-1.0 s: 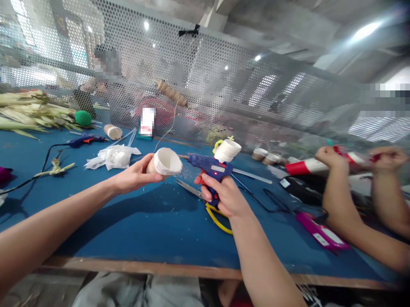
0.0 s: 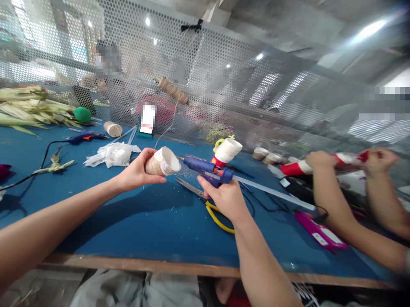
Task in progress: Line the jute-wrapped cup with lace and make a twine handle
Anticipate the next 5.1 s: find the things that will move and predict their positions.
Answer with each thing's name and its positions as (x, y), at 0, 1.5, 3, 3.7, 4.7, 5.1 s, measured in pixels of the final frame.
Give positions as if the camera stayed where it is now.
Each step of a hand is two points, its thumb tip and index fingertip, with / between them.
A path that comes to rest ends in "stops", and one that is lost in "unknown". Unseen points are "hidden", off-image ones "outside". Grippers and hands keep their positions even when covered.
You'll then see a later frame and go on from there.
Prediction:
right hand: (198, 177)/(204, 188) (197, 179)/(205, 190) (198, 174)/(194, 181) (201, 176)/(199, 183) (204, 176)/(201, 180) (195, 174)/(192, 178)

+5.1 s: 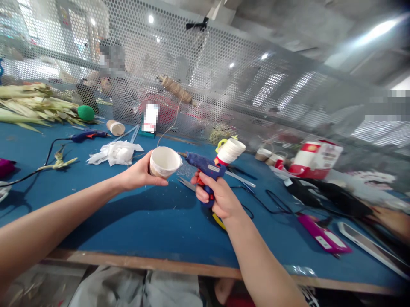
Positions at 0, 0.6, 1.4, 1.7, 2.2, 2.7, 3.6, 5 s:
right hand: (199, 173)/(195, 178) (195, 180)/(195, 188) (199, 181)/(204, 192) (200, 181)/(201, 188) (198, 171)/(195, 174) (193, 173)/(191, 177) (199, 176)/(198, 183) (197, 176)/(193, 179)

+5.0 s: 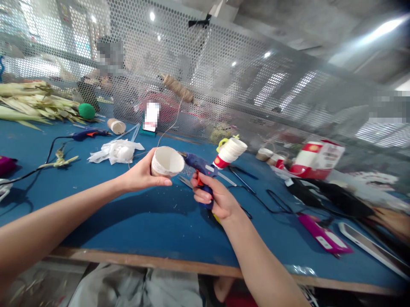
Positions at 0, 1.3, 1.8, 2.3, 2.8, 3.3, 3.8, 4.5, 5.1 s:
blue hot glue gun with long glue stick: (202, 168) (209, 172) (210, 171) (209, 172) (210, 172) (215, 165) (214, 167) (215, 170) (213, 171)
left hand: (172, 183)/(169, 154) (172, 178)/(167, 153) (171, 177)/(167, 153) (171, 176)/(166, 151) (170, 174)/(164, 150) (169, 174)/(168, 152) (169, 174)/(172, 157) (171, 180)/(170, 163) (171, 180)/(170, 163)
right hand: (198, 175)/(194, 178) (200, 179)/(208, 193) (201, 179)/(209, 193) (201, 179)/(209, 195) (201, 179)/(208, 193) (207, 172)/(205, 175) (202, 173)/(200, 180) (205, 178)/(208, 186) (204, 179)/(206, 185)

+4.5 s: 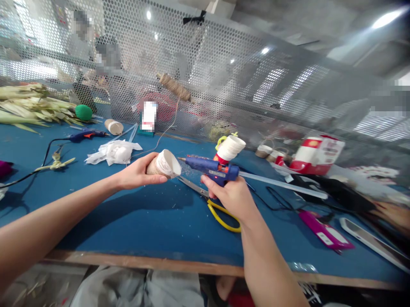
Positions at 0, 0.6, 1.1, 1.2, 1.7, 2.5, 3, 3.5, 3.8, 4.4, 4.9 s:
left hand: (168, 180)/(167, 163) (168, 180)/(168, 162) (168, 180)/(167, 161) (168, 180)/(168, 162) (166, 183)/(169, 166) (164, 182)/(168, 165) (164, 181)/(167, 155) (165, 182)/(169, 158) (164, 181)/(167, 158) (165, 176)/(165, 153) (167, 174)/(164, 154)
right hand: (203, 176)/(206, 185) (201, 178)/(204, 184) (202, 179)/(206, 186) (203, 179)/(208, 186) (203, 179)/(205, 185) (204, 181)/(207, 188) (204, 174)/(202, 179) (199, 177)/(199, 182) (204, 176)/(202, 181) (201, 173)/(199, 179) (199, 174)/(197, 182)

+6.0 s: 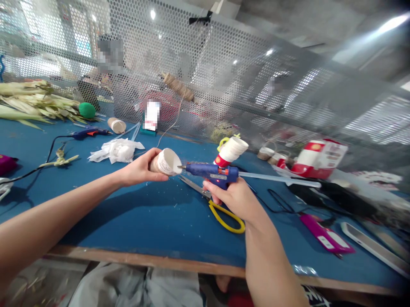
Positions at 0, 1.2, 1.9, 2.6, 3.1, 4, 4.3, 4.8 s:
left hand: (169, 178)/(166, 157) (167, 184)/(169, 164) (167, 182)/(167, 159) (167, 180)/(166, 155) (169, 184)/(167, 157) (158, 176)/(175, 164) (158, 178)/(176, 162) (160, 180)/(176, 163)
right hand: (204, 181)/(214, 197) (204, 183)/(210, 193) (203, 185)/(210, 197) (202, 185)/(207, 195) (203, 183)/(210, 196) (207, 176)/(205, 184) stops

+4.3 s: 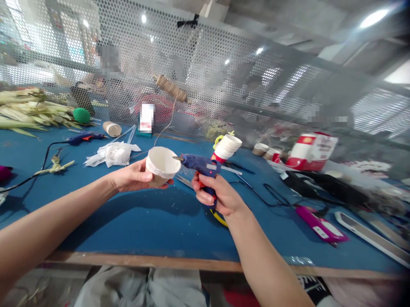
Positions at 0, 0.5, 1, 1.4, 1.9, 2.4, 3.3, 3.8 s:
jute-wrapped paper cup with white lace: (162, 167) (162, 169) (163, 171) (164, 173) (164, 176) (157, 178) (166, 174) (167, 174)
blue hot glue gun with long glue stick: (202, 168) (206, 168) (201, 167) (205, 168) (210, 165) (199, 168) (204, 167) (201, 168)
left hand: (152, 178)/(170, 162) (154, 180)/(170, 163) (153, 181)/(171, 169) (153, 180)/(171, 172) (151, 179)/(170, 176) (149, 153)/(167, 189) (164, 168)/(173, 171) (161, 168)/(174, 171)

